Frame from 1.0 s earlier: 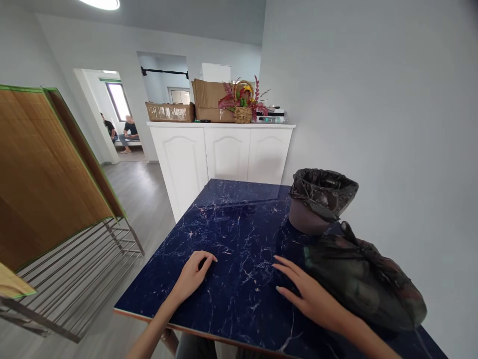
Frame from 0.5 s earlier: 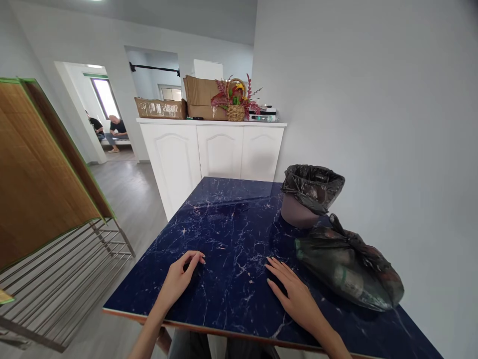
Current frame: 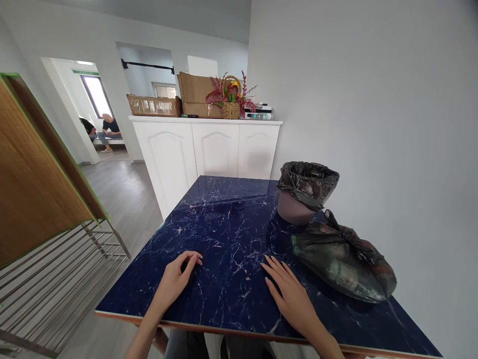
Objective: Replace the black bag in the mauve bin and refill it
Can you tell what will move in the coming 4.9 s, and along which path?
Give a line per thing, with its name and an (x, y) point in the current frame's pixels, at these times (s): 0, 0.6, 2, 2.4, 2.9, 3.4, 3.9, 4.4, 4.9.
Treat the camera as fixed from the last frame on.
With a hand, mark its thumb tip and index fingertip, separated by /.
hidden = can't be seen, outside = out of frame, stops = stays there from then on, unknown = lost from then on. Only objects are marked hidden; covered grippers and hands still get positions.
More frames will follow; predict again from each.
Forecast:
black plastic garbage bag: (344, 261) (344, 261) (344, 261) (344, 261) (344, 261) (336, 259) (256, 247) (234, 246) (239, 242)
left hand: (199, 255)/(200, 263) (200, 255)/(201, 262) (199, 258)/(202, 264) (199, 258)/(202, 264) (200, 258)/(203, 262) (200, 259)/(202, 262) (200, 259)/(202, 264) (197, 251)/(199, 246) (239, 221)/(238, 222)
right hand: (265, 280)/(259, 263) (266, 283)/(260, 265) (264, 284)/(260, 267) (266, 285)/(261, 267) (311, 275)/(304, 258) (360, 248)/(355, 245) (283, 240)/(281, 234) (261, 231)/(256, 224) (262, 236)/(257, 226)

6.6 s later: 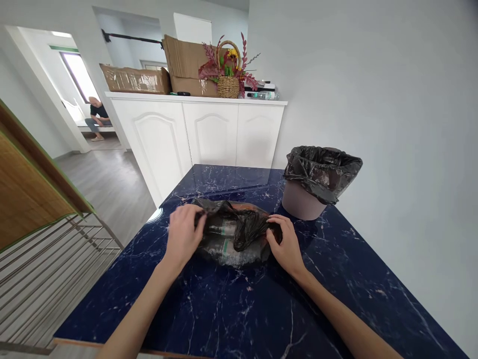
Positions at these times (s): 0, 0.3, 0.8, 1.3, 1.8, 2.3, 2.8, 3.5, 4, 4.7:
black plastic garbage bag: (232, 233) (235, 233) (235, 234) (225, 242) (226, 241) (223, 240) (227, 237) (220, 246) stops
clear bottle with teal cap: hidden hidden hidden hidden (221, 222) (221, 222) (214, 219) (195, 218) (147, 202) (154, 198)
left hand: (204, 215)/(203, 210) (226, 226)/(232, 214) (230, 231)/(230, 231) (191, 239)/(192, 248) (187, 227)/(187, 222) (176, 219)/(175, 218) (198, 226)/(204, 215) (177, 211)/(178, 204) (141, 175)/(139, 176) (161, 187)/(139, 179)

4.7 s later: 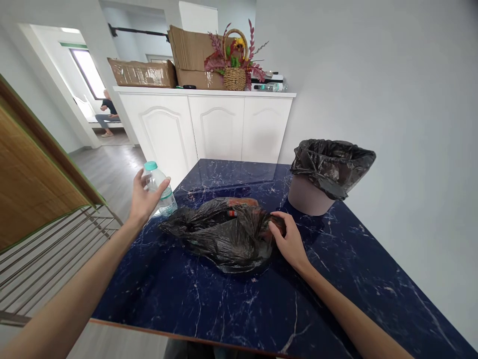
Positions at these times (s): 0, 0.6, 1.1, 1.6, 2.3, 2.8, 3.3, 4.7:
black plastic garbage bag: (224, 236) (226, 237) (225, 241) (227, 243) (218, 244) (219, 243) (219, 242) (221, 253)
clear bottle with teal cap: hidden hidden (213, 245) (216, 244) (150, 229) (136, 213) (144, 207) (142, 204)
left hand: (167, 180)/(146, 171) (205, 255)/(204, 240) (200, 272)/(200, 267) (206, 253)/(209, 235) (120, 222)/(116, 213) (126, 188)/(121, 184) (139, 184)/(135, 182) (236, 240)/(239, 235)
right hand: (271, 222)/(271, 215) (273, 222)/(274, 216) (273, 223)/(273, 217) (273, 222)/(273, 218) (273, 223)/(272, 218) (273, 222)/(273, 217) (273, 220)/(271, 215) (265, 223)/(255, 219)

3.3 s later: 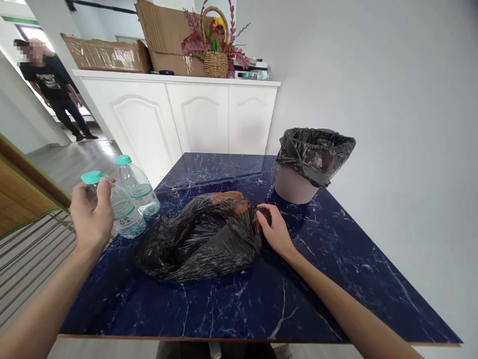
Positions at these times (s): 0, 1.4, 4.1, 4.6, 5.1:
black plastic garbage bag: (205, 239) (207, 250) (210, 244) stops
orange soda can: hidden (222, 235) hidden hidden (105, 245)
left hand: (109, 183)/(104, 181) (224, 236)/(226, 230) unknown
right hand: (259, 212)/(258, 208) (251, 216)/(242, 212) (266, 206)/(262, 207) stops

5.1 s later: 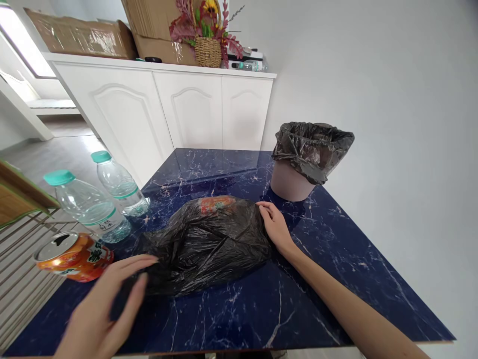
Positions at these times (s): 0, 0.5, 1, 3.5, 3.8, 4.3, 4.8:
black plastic garbage bag: (205, 246) (212, 240) (213, 238) (221, 247) (223, 250) (227, 283) (205, 312)
orange soda can: hidden hidden (223, 201) (19, 310) stops
left hand: (158, 283)/(166, 260) (214, 236)/(220, 227) (217, 216)/(216, 210) (132, 296)/(123, 271) (178, 257)/(175, 238) (148, 238)/(139, 224) (160, 348)/(172, 312)
right hand: (260, 206)/(255, 207) (260, 205)/(254, 205) (251, 207)/(252, 200) (277, 200)/(269, 197) (285, 200)/(273, 196) (318, 273)/(302, 255) (292, 293)/(268, 295)

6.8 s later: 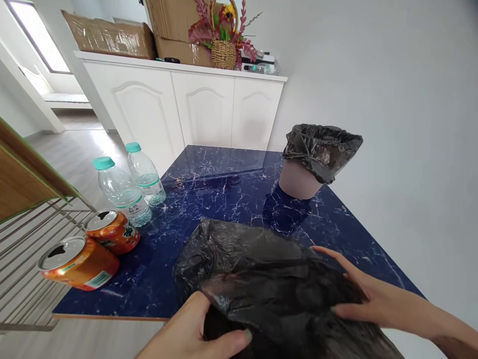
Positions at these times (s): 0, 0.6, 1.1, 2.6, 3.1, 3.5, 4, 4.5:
black plastic garbage bag: (273, 291) (245, 245) (233, 261) (278, 274) (274, 276) (279, 265) (277, 252) (280, 265)
left hand: (247, 328)/(248, 282) (213, 206)/(220, 203) (210, 265)/(204, 259) (251, 279)/(251, 244) (298, 242)/(285, 218) (261, 220)/(257, 204) (312, 333)/(321, 283) (224, 316)/(270, 303)
right hand: (335, 300)/(316, 247) (320, 231)/(304, 222) (296, 224)/(278, 219) (336, 241)/(329, 227) (300, 250)/(292, 225) (302, 247)/(297, 223) (299, 246)/(296, 221) (306, 247)/(299, 222)

